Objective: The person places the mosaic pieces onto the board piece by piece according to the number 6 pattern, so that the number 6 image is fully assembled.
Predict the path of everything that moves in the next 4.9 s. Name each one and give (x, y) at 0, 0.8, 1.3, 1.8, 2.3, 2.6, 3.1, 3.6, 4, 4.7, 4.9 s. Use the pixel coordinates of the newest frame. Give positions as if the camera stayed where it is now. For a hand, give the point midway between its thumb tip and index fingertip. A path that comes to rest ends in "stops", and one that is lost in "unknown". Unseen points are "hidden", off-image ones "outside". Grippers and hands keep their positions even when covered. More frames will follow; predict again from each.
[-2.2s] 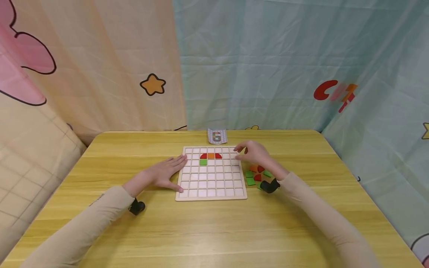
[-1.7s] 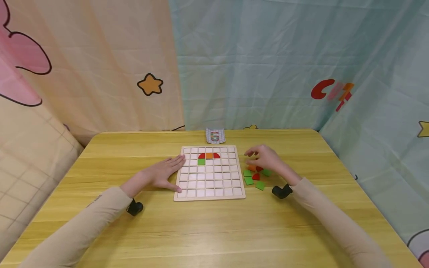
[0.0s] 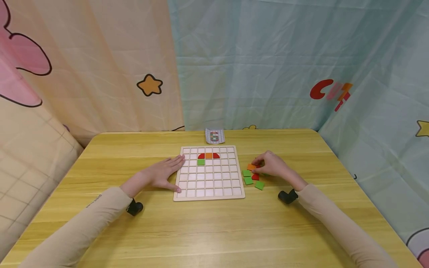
orange square tile: (251, 167) (250, 162) (240, 160) (226, 160) (215, 161) (209, 162) (203, 167) stops
right hand: (251, 169) (249, 165) (239, 162) (226, 162) (215, 163) (208, 164) (202, 168) (200, 170) (200, 171) (215, 166) (223, 164)

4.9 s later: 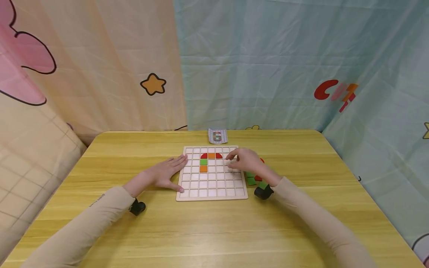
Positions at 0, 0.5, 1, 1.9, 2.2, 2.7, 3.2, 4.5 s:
green square tile: (249, 174) (249, 174) (249, 173) (250, 172) (249, 171) (249, 169) (239, 164) (213, 166)
right hand: (226, 164) (243, 170) (248, 174) (250, 174) (249, 173) (248, 171) (238, 166) (211, 169)

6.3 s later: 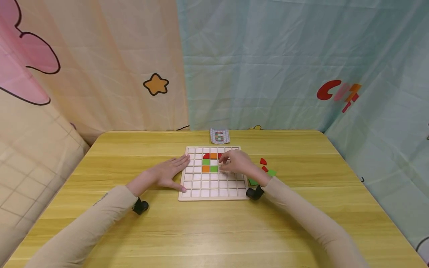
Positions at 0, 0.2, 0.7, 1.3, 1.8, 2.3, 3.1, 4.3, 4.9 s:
red quarter-circle tile: (263, 162) (263, 162) (263, 162) (263, 162) (263, 160) (263, 160) (254, 159) (232, 163) (225, 166)
right hand: (218, 167) (224, 164) (244, 158) (263, 160) (262, 161) (262, 162) (252, 160) (229, 165) (222, 169)

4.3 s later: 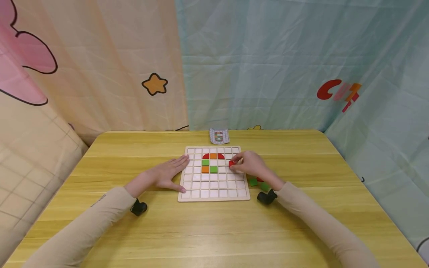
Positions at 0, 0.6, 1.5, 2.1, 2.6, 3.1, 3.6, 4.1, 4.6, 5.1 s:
red quarter-circle tile: (232, 163) (224, 166) (221, 169) stops
right hand: (229, 166) (221, 170) (219, 171) (222, 169) (235, 165) (245, 172) (251, 180) (252, 183) (252, 184) (249, 179)

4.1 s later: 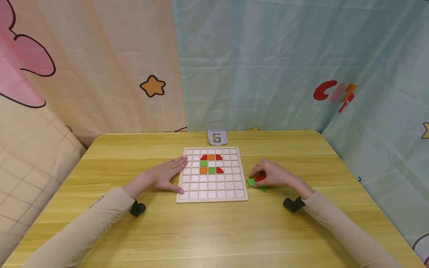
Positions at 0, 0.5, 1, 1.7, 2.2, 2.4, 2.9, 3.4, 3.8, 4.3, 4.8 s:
green square tile: (251, 182) (251, 182) (248, 177) (236, 173) (228, 174) (226, 174) (221, 176) stops
right hand: (250, 184) (250, 184) (247, 179) (235, 175) (227, 176) (225, 177) (220, 179) (219, 180) (219, 179) (221, 177) (233, 171)

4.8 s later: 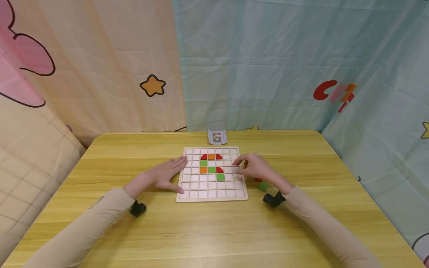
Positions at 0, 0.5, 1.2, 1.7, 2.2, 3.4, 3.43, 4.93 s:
red quarter-circle tile: (262, 170) (262, 170) (262, 170) (261, 170) (260, 169) (255, 170) (255, 170) (249, 170)
right hand: (233, 171) (247, 165) (261, 168) (260, 170) (259, 170) (255, 172) (255, 172) (247, 172)

